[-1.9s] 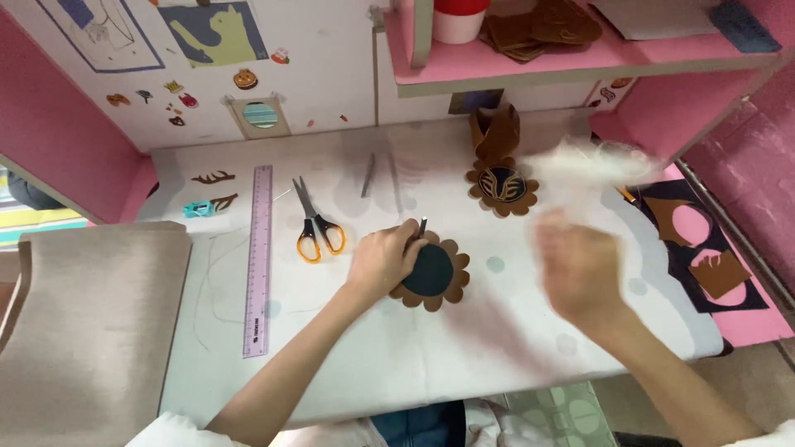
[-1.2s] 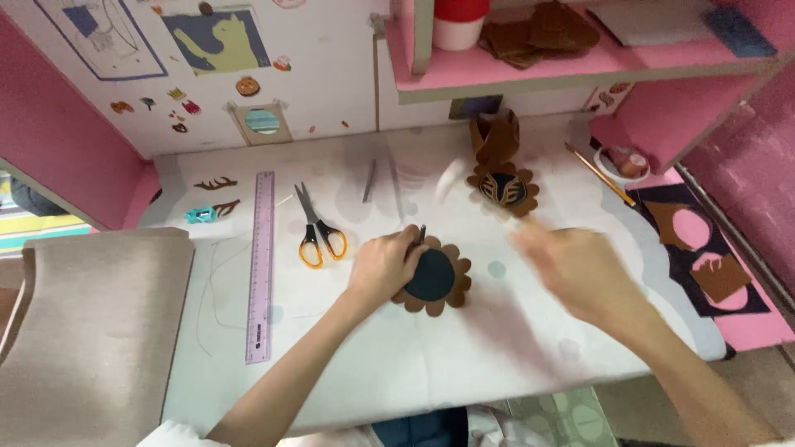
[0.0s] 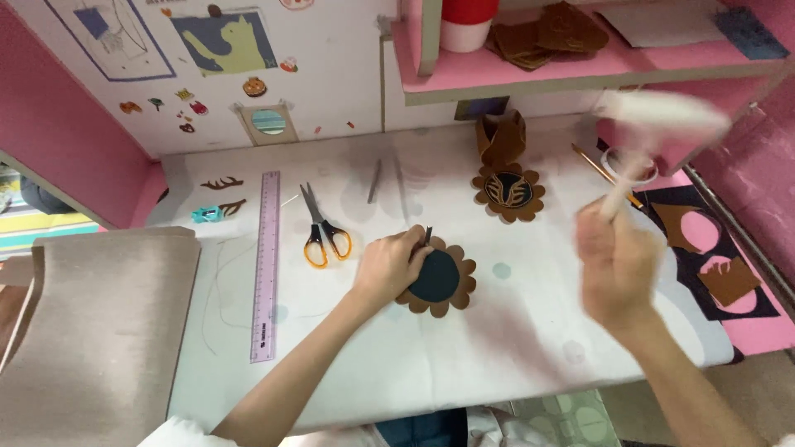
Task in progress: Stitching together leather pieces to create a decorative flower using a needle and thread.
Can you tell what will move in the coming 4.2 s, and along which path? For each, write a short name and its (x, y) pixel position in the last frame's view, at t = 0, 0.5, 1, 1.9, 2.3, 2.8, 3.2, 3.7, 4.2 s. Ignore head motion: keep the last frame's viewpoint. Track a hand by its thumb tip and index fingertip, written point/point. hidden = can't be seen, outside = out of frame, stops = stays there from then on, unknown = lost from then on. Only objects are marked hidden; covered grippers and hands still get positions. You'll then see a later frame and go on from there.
white mallet: (643, 151) (571, 128) (481, 198) (593, 168) (589, 193) stops
metal hole punch: (426, 237) (428, 238) (425, 239) (420, 230) (428, 240) (430, 241) (422, 237) (385, 181) (367, 202)
brown leather flower with plain black center: (434, 276) (435, 277) (434, 277) (435, 273) (446, 271) (441, 268) (439, 273) (446, 265) (454, 267)
left hand: (425, 247)/(415, 249) (429, 253)/(419, 249) (428, 250)/(419, 250) (427, 241)/(415, 244) (435, 245)/(429, 243) (425, 245)/(430, 244) (431, 243)/(418, 245) (394, 200)/(377, 206) (277, 201)/(261, 201)
right hand: (595, 219)/(583, 235) (589, 205)/(604, 253) (544, 247)/(537, 253) (613, 194)/(624, 206) (465, 223)/(463, 217) (437, 246)/(430, 250) (433, 249)/(427, 250) (445, 243)/(444, 240) (454, 251)/(453, 244)

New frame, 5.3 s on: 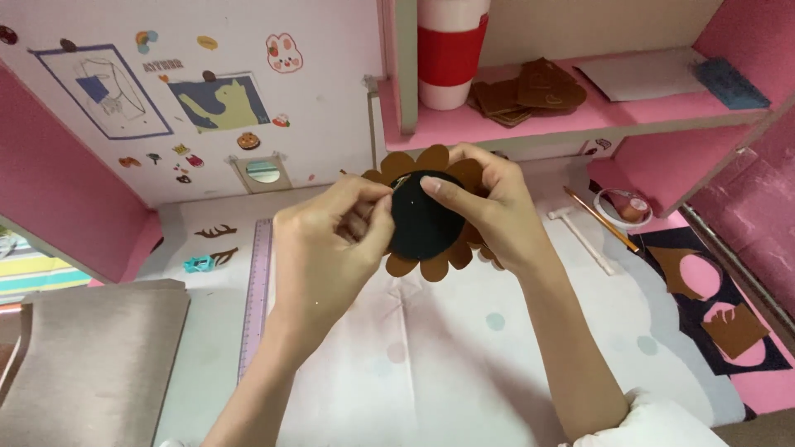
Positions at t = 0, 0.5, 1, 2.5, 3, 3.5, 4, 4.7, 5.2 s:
brown leather flower with plain black center: (426, 214) (425, 214) (410, 220) (514, 201) (476, 222) (481, 217) (483, 219) (471, 215) (480, 215)
sewing needle with beige thread: (396, 186) (399, 192) (392, 183) (93, 162) (409, 203) (434, 208) (435, 206) (429, 204) (427, 203)
left hand: (383, 204)/(393, 197) (381, 208)/(396, 207) (372, 203)/(386, 202) (78, 169)/(91, 161) (400, 199)/(407, 199) (426, 211)/(432, 218) (422, 208)/(431, 211) (416, 209)/(430, 202) (415, 209)/(432, 197)
right hand: (428, 192)/(427, 185) (428, 190)/(427, 183) (411, 201)/(399, 201) (516, 159)/(512, 165) (447, 178)/(432, 190) (450, 175)/(429, 191) (460, 173)/(430, 194) (432, 172)/(429, 192) (440, 171)/(432, 183)

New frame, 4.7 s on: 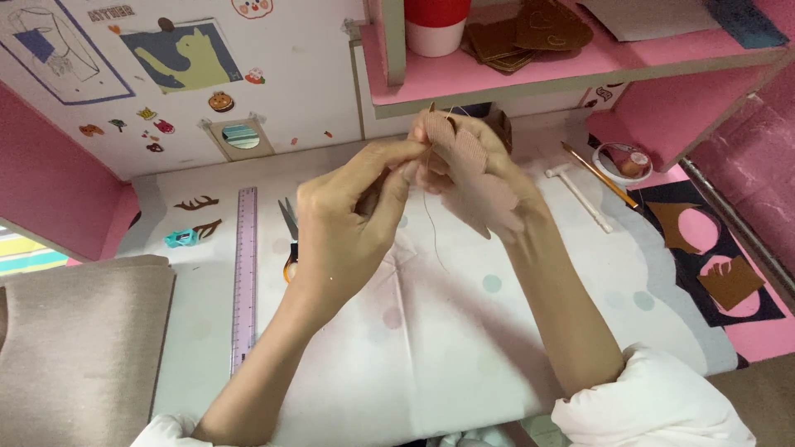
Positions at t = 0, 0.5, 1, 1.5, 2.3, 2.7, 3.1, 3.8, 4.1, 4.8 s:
brown leather flower with plain black center: (468, 174) (477, 174) (477, 176) (447, 186) (423, 176) (414, 179) (516, 118) (443, 206) (456, 197) (630, 67)
sewing needle with beige thread: (422, 156) (424, 154) (426, 155) (404, 149) (390, 142) (395, 153) (408, 160) (425, 168) (319, 117) (148, 114)
left hand: (408, 168)/(423, 159) (407, 168)/(425, 153) (407, 168)/(426, 152) (395, 164)/(394, 176) (371, 133)/(381, 131) (363, 141)/(367, 148) unknown
right hand: (425, 125)/(422, 149) (434, 127)/(425, 141) (423, 133)/(426, 158) (410, 137)/(417, 149) (408, 130)/(409, 132) (400, 147)/(411, 150) (517, 81)/(526, 68) (440, 162)/(437, 153) (446, 155)/(449, 156) (665, 28)/(683, 38)

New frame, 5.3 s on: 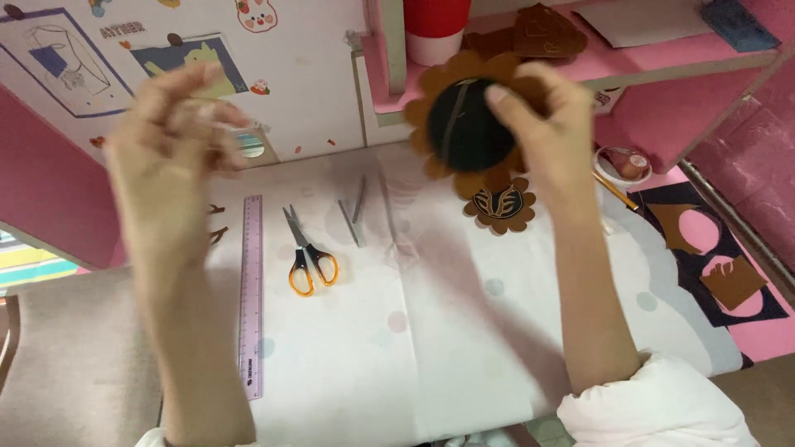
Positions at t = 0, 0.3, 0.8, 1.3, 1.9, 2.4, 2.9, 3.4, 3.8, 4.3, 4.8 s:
brown leather flower with plain black center: (472, 123) (419, 165) (412, 175) (401, 179) (391, 210) (513, 167) (514, 170) (482, 192) (480, 190) (456, 189) (455, 184)
sewing needle with beige thread: (221, 93) (384, 154) (389, 154) (387, 137) (363, 163) (43, 109) (242, 91) (438, 168) (440, 168) (425, 170) (414, 164)
left hand: (211, 135)/(223, 82) (369, 158)/(376, 163) (376, 166)/(382, 174) (360, 145)/(359, 165) (341, 138)/(350, 156) (34, 107)/(45, 105) (233, 108)/(238, 89) (425, 184)/(433, 177) (423, 182)/(434, 170) (417, 179)/(428, 184) (400, 167)/(404, 194)
right hand: (496, 91)/(514, 80) (430, 125)/(435, 126) (412, 139)/(422, 138) (403, 154)/(397, 152) (395, 179)/(394, 172) (518, 116)/(517, 111) (517, 133)/(480, 119) (446, 138)/(430, 153) (445, 143)/(430, 156) (431, 146)/(430, 151) (431, 139)/(436, 133)

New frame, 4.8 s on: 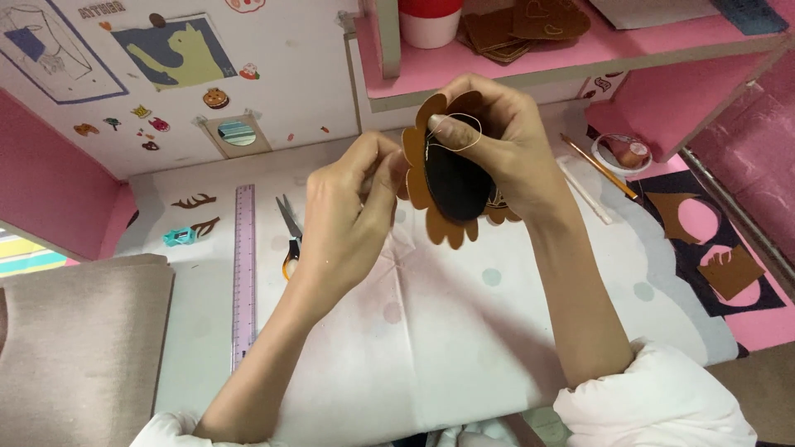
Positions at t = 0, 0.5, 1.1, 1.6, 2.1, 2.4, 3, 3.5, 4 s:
brown leather flower with plain black center: (456, 171) (430, 168) (500, 107) (453, 186) (437, 192) (421, 188) (529, 99) (634, 66) (475, 123)
sewing needle with beige thread: (412, 150) (401, 144) (126, 131) (272, 88) (351, 125) (291, 98) (160, 125) (38, 161) (237, 113)
left hand: (398, 154)/(402, 182) (387, 141)/(390, 133) (71, 111)/(82, 143) (256, 124)/(282, 99) (338, 121)/(343, 133) (274, 88)/(278, 110) (151, 129)/(179, 127) (31, 151)/(57, 165) (221, 138)/(243, 108)
right hand: (430, 124)/(436, 118) (412, 126)/(412, 118) (508, 65)/(517, 56) (457, 133)/(464, 133) (434, 145)/(435, 150) (426, 147)/(431, 147) (543, 58)/(560, 49) (674, 19)/(686, 31) (484, 84)/(498, 80)

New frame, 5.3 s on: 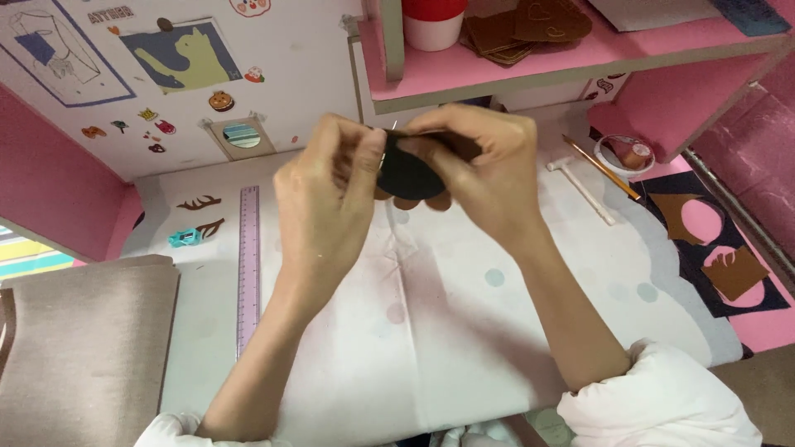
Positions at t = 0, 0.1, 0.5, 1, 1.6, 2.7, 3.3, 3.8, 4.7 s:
brown leather flower with plain black center: (411, 166) (412, 164) (409, 182) (455, 174) (499, 155) (473, 177) (447, 184) (432, 176) (508, 125)
sewing needle with beige thread: (390, 134) (393, 167) (389, 152) (181, 53) (241, 93) (425, 161) (406, 150) (394, 147) (60, 177)
left hand: (367, 136)/(365, 150) (336, 117)/(342, 139) (383, 145)/(385, 162) (175, 87)/(182, 44) (235, 111)/(242, 70) (410, 173)/(421, 177) (396, 157)/(397, 178) (374, 139)/(383, 137) (2, 188)/(55, 173)
right hand: (407, 138)/(404, 141) (413, 138)/(414, 138) (401, 150)/(402, 147) (460, 134)/(463, 121) (480, 116)/(474, 114) (430, 139)/(432, 154) (421, 130)/(429, 131) (408, 130)/(418, 128) (511, 73)/(518, 71)

